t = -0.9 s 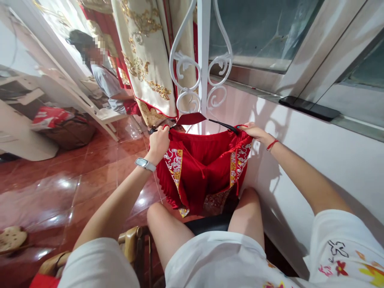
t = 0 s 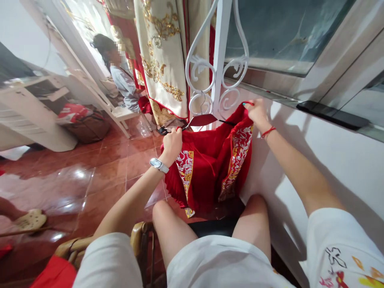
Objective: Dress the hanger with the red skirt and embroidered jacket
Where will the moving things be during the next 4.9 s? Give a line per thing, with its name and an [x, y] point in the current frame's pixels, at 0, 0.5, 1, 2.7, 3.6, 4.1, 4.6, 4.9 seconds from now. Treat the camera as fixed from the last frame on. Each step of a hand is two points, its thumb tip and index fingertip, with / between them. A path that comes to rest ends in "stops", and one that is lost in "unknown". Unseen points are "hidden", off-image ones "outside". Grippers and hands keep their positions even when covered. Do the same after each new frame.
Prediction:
red embroidered skirt: [208, 164] [206, 165] [206, 164] [200, 157] stops
left hand: [176, 136]/[179, 133] [182, 135]/[181, 131] [194, 147]/[191, 132] unknown
right hand: [243, 102]/[240, 106] [226, 144]/[222, 123] [226, 146]/[221, 133] [218, 182]/[216, 180] [209, 195]/[205, 193] [209, 193]/[209, 190] [206, 161]/[208, 159] [211, 160]/[213, 157]

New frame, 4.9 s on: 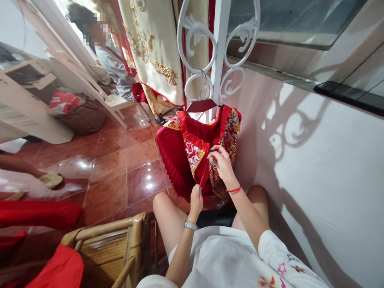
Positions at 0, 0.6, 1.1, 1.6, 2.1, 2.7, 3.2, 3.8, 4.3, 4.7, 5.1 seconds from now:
red embroidered skirt: [198, 152] [199, 156] [200, 156] [201, 157] [206, 159] [204, 158] [202, 155] [202, 155] [204, 155] [205, 155] [198, 156]
left hand: [199, 189]/[204, 187] [159, 144]/[151, 137] [165, 120]/[165, 124] [167, 133]/[163, 126] [177, 122]/[178, 120] [177, 123]/[177, 119] [178, 123]/[177, 120] [181, 123]/[178, 124] [179, 123]/[177, 124] [178, 122]/[179, 123] [169, 122]/[170, 124]
right hand: [211, 154]/[213, 151] [222, 126]/[234, 115] [236, 116]/[227, 111] [231, 124]/[235, 113] [244, 119]/[242, 119] [244, 121]/[235, 117] [238, 110]/[235, 101] [228, 100]/[224, 102] [243, 114]/[241, 111] [244, 108]/[239, 106] [232, 114]/[226, 107]

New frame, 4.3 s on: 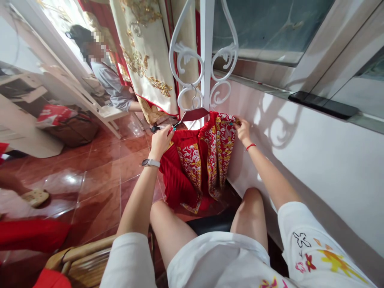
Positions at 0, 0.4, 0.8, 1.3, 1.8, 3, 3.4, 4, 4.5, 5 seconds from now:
red embroidered skirt: [199, 160] [199, 160] [193, 162] [198, 163] [193, 164] [193, 162] [193, 164] [192, 164] [194, 167] [198, 165]
left hand: [174, 131]/[172, 132] [173, 130]/[174, 131] [164, 131]/[165, 133] [177, 131]/[168, 121] unknown
right hand: [233, 120]/[231, 118] [233, 115]/[229, 113] [223, 120]/[217, 115] [220, 123]/[218, 117] [221, 125]/[222, 117] unknown

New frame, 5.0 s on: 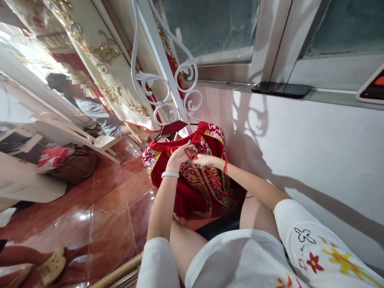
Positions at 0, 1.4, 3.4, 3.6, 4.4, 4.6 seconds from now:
left hand: [193, 142]/[188, 146] [188, 152]/[181, 155] unknown

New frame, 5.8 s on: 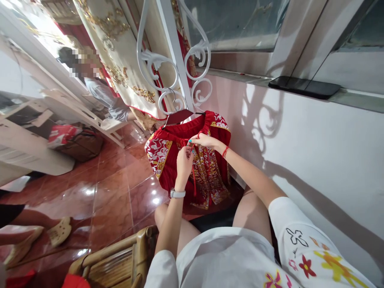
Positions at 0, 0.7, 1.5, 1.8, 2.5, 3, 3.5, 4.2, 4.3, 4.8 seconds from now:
left hand: [191, 154]/[191, 151] [196, 131]/[201, 131] [119, 157]/[123, 156] [123, 177]/[125, 174] [188, 144]/[189, 143] [183, 140]/[179, 147] [183, 154]/[183, 154] [192, 139]/[195, 132] [193, 140]/[195, 136] [191, 143]/[193, 143]
right hand: [186, 142]/[190, 148] [194, 134]/[195, 139] [200, 143]/[202, 139] [202, 133]/[198, 131] [204, 136]/[201, 137] [202, 130]/[198, 126] [209, 144]/[206, 146] [187, 141]/[189, 143] [189, 141]/[190, 145] [195, 143]/[191, 143]

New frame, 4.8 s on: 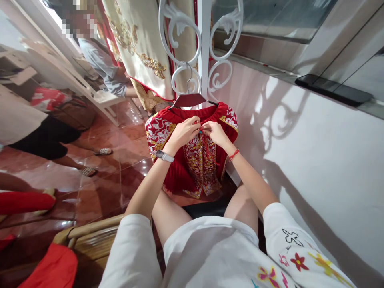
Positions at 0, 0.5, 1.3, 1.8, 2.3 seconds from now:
left hand: [198, 131]/[200, 131] [188, 131]/[190, 133] [185, 140]/[189, 137] [164, 133]/[149, 115] [152, 129]/[154, 129]
right hand: [202, 132]/[198, 131] [212, 121]/[210, 126] [219, 122]/[217, 131] [227, 119]/[229, 108] [230, 112]/[227, 106]

